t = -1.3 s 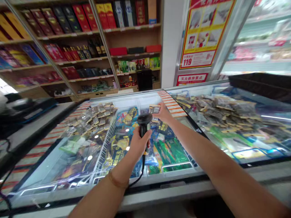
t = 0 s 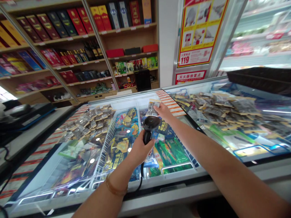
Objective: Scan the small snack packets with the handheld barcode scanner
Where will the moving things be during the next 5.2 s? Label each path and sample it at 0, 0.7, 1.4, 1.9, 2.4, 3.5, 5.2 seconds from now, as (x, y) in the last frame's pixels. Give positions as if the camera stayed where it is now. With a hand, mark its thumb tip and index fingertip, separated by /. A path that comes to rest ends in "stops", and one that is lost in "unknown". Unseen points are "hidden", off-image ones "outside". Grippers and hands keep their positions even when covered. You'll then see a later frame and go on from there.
black handheld barcode scanner: (149, 127) (85, 142) (49, 160) (134, 124) (136, 124) (137, 127) (105, 129)
small clear snack packet with tan edges: (153, 108) (137, 108) (111, 112) hidden hidden hidden hidden
left hand: (157, 140)/(152, 135) (97, 150)/(95, 152) (63, 165)/(64, 168) (145, 131)/(139, 133) (146, 133)/(141, 134) (147, 134)/(141, 135) (115, 139)/(111, 141)
right hand: (152, 107)/(153, 107) (133, 110)/(136, 107) (105, 110)/(106, 110) (178, 102)/(182, 102) (209, 98)/(211, 100) (150, 108)/(151, 104) (144, 110)/(145, 109)

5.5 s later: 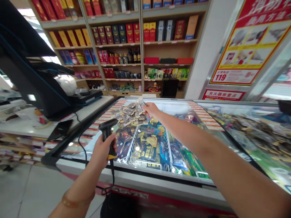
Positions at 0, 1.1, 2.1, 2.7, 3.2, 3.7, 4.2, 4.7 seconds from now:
black handheld barcode scanner: (107, 129) (193, 124) (186, 127) (190, 129) (189, 130) (132, 122) (115, 129) (172, 123)
small clear snack packet with tan edges: hidden hidden (187, 115) (188, 116) (189, 116) (164, 109) (141, 106) hidden
left hand: (119, 133)/(114, 136) (204, 133)/(193, 133) (197, 136)/(187, 135) (199, 140)/(190, 139) (199, 137)/(190, 137) (143, 129)/(136, 132) (125, 134)/(120, 139) (184, 129)/(174, 131)
right hand: (141, 108)/(142, 107) (243, 132)/(245, 125) (187, 113)/(184, 114) unknown

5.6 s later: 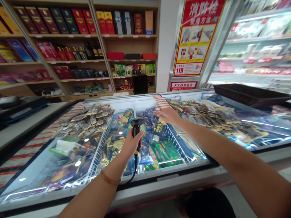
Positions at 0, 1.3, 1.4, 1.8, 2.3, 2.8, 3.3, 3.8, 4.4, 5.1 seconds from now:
black handheld barcode scanner: (137, 126) (147, 128) (147, 127) (147, 128) (100, 132) (25, 164) (84, 143) (144, 125) (140, 127) (144, 127)
small clear snack packet with tan edges: (158, 115) (151, 110) (152, 110) (151, 111) (148, 109) (95, 122) (91, 120) stops
small clear snack packet with tan edges: hidden hidden hidden hidden hidden hidden hidden hidden (151, 117) (154, 112)
left hand: (144, 131)/(139, 132) (155, 138)/(148, 137) (155, 138)/(148, 138) (154, 138)/(148, 137) (111, 139)/(106, 143) (43, 168)/(43, 173) (97, 149)/(94, 153) (151, 131)/(145, 134) (148, 133)/(141, 134) (152, 135)/(145, 134)
right hand: (159, 116)/(159, 117) (151, 108)/(150, 108) (151, 108)/(149, 108) (151, 108)/(150, 108) (145, 112)/(146, 111) (91, 126)/(94, 122) (124, 122)/(123, 116) (187, 113)/(187, 110) (151, 116)/(154, 117) (152, 112)/(154, 109)

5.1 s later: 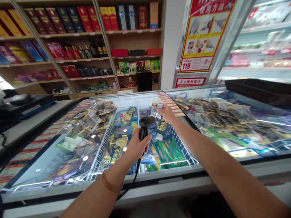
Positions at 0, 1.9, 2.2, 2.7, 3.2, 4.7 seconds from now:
black handheld barcode scanner: (145, 125) (20, 153) (28, 154) (127, 124) (140, 124) (142, 126)
small clear snack packet with tan edges: (157, 110) (97, 100) hidden hidden hidden hidden
left hand: (154, 135)/(147, 133) (38, 155)/(43, 162) (42, 159)/(47, 167) (137, 130)/(133, 132) (148, 131)/(143, 133) (151, 135)/(145, 135)
right hand: (155, 109)/(157, 106) (95, 102)/(100, 103) (97, 105)/(99, 103) (173, 108)/(172, 108) (192, 110)/(191, 110) (150, 108)/(151, 108)

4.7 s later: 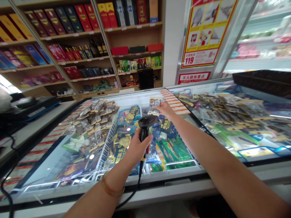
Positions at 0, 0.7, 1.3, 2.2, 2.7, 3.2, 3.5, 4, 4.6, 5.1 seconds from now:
black handheld barcode scanner: (145, 125) (150, 126) (104, 131) (98, 134) (151, 122) (146, 121) (147, 122) (140, 121) (151, 122) (152, 123)
small clear snack packet with tan edges: hidden hidden hidden hidden hidden hidden hidden (155, 118) (155, 105) (155, 105)
left hand: (155, 135)/(148, 135) (158, 138)/(152, 135) (115, 139)/(112, 141) (109, 138)/(108, 141) (161, 128)/(154, 129) (154, 127)/(149, 130) (155, 127)/(150, 130) (150, 126)/(145, 128) (161, 133)/(155, 131) (161, 133)/(155, 134)
right hand: (153, 107)/(153, 106) (153, 105)/(154, 106) (147, 109)/(148, 107) (141, 113)/(139, 112) (204, 104)/(203, 103) (200, 103)/(201, 101) (190, 100)/(190, 100) (154, 113)/(157, 114) (156, 101)/(153, 100) (155, 101)/(152, 102)

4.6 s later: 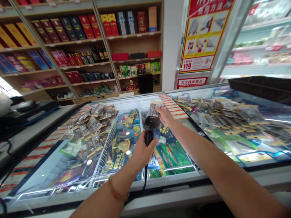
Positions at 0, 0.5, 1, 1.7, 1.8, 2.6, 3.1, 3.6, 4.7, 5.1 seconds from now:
black handheld barcode scanner: (150, 127) (151, 128) (145, 128) (17, 168) (15, 171) (147, 122) (151, 125) (145, 126) (165, 131) (162, 130)
small clear snack packet with tan edges: (154, 110) (154, 110) (156, 111) (94, 119) (92, 122) hidden hidden hidden hidden hidden
small clear snack packet with tan edges: hidden hidden hidden hidden hidden hidden hidden (159, 118) (163, 111) (164, 113)
left hand: (160, 138)/(153, 136) (160, 138)/(153, 138) (155, 134)/(148, 137) (37, 168)/(41, 174) (34, 171)/(39, 175) (158, 127)/(151, 129) (160, 130)/(153, 132) (156, 130)/(150, 131) (174, 143)/(167, 140) (171, 141)/(163, 139)
right hand: (155, 105)/(152, 105) (154, 106)/(151, 106) (155, 107)/(154, 107) (90, 126)/(95, 123) (90, 128)/(93, 121) (195, 119)/(194, 115) (195, 115)/(194, 114) (156, 116)/(162, 114) (165, 110)/(164, 106) (165, 109)/(166, 109)

